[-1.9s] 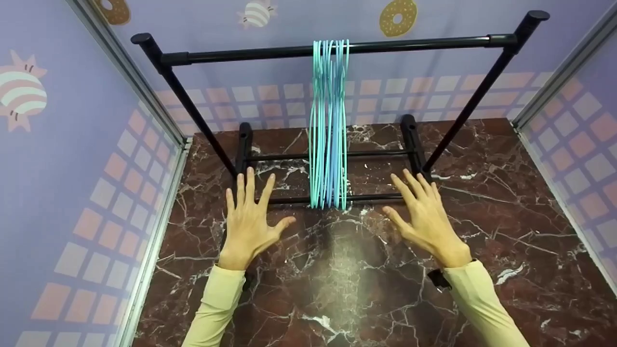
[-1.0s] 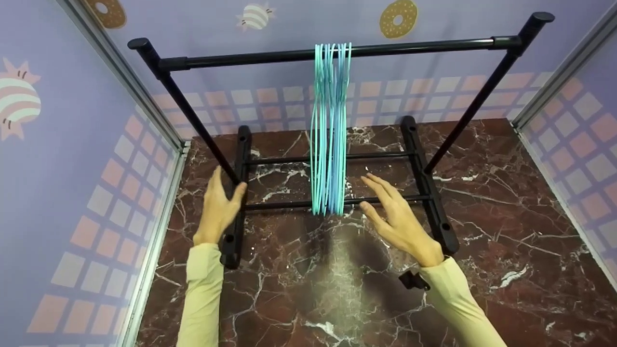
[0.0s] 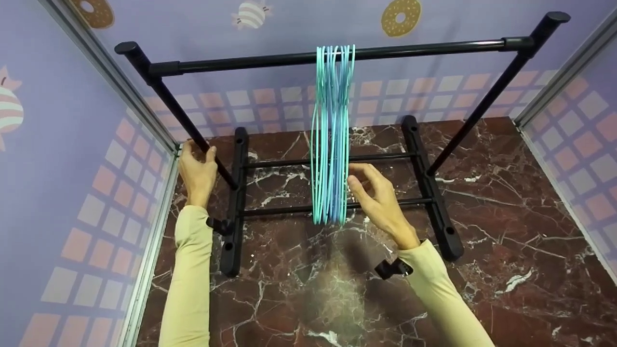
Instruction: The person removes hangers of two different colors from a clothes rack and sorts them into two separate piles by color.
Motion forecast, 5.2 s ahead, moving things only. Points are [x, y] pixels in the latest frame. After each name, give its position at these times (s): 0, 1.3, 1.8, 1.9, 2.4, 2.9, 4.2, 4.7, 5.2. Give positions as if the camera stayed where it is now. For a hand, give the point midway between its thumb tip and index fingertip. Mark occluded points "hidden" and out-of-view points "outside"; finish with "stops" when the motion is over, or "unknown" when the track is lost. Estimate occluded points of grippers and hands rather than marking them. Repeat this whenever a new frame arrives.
mint green wire hanger: [347, 137] [381, 136] [387, 181] [388, 187] [374, 216] [355, 254] [349, 278] stops
right hand: [343, 170] [379, 191] [412, 220] [418, 224] [419, 238] [406, 256] [398, 267] stops

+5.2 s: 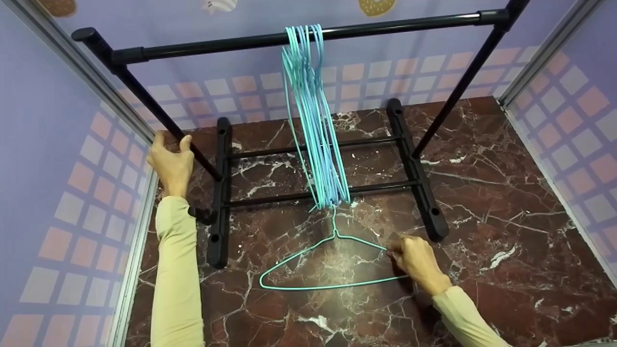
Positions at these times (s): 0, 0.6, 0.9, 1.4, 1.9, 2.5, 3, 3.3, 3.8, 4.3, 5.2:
mint green wire hanger: [331, 121] [331, 121] [331, 121] [331, 121] [331, 121] [329, 123] [326, 124] [331, 117] [350, 127] [357, 144] [345, 190]
right hand: [388, 249] [377, 214] [368, 191] [349, 154] [331, 140] [334, 145] [343, 141] [348, 140] [370, 155] [376, 171] [384, 191]

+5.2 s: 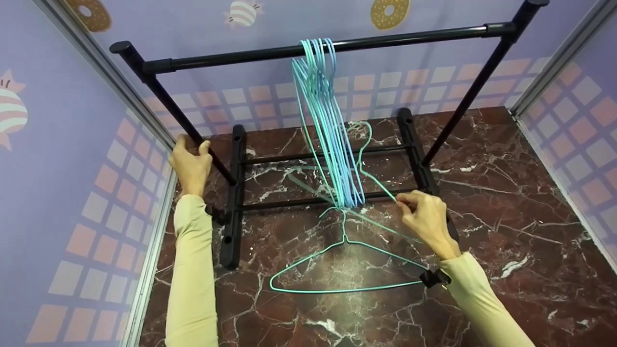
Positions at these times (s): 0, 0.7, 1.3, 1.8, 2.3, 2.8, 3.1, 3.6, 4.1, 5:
mint green wire hanger: [355, 195] [347, 233] [347, 263] stops
right hand: [394, 197] [389, 225] [390, 250] [388, 249] [387, 250] [384, 242] [378, 211] [359, 175] [340, 156] [332, 163]

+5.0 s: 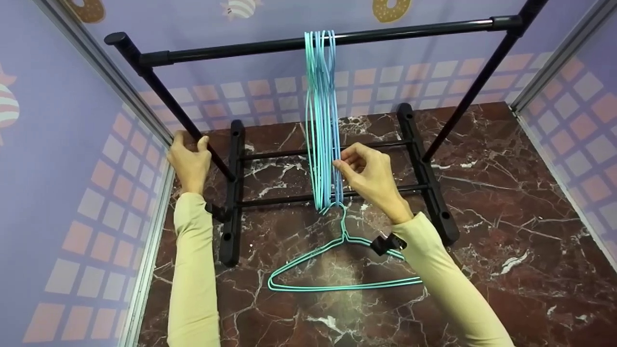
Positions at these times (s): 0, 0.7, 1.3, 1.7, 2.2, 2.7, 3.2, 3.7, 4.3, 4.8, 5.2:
light blue wire hanger: [337, 123] [344, 112] [365, 136] [370, 157] [389, 174] [442, 183] [493, 185] [513, 181] [487, 187] [481, 190] [478, 191]
right hand: [334, 159] [347, 158] [372, 185] [384, 201] [408, 217] [460, 230] [490, 237] [501, 233] [490, 226] stops

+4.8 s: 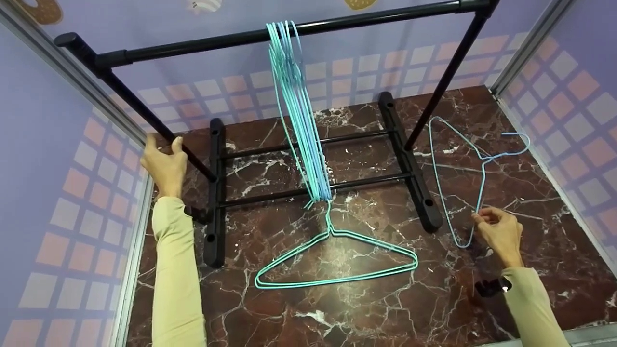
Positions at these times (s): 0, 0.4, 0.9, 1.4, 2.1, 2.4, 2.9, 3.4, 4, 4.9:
light blue wire hanger: [313, 118] [313, 118] [313, 118] [313, 118] [313, 118] [313, 118] [313, 118] [313, 118] [314, 117] [334, 103]
right hand: [472, 211] [472, 212] [471, 218] [470, 220] [447, 186] [414, 167] [369, 142] [341, 131] [312, 135] [337, 146]

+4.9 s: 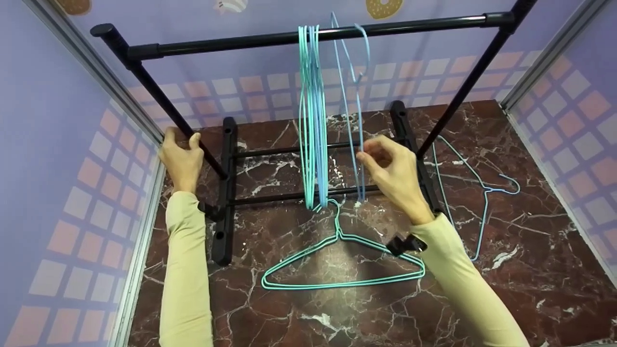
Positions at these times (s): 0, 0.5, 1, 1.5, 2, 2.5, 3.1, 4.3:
light blue wire hanger: [353, 108] [378, 136] [405, 152] [432, 165] [463, 175] [496, 180] [479, 180] [464, 194]
right hand: [356, 149] [387, 176] [422, 187] [451, 199] [480, 214] [494, 224] [486, 216] [479, 219]

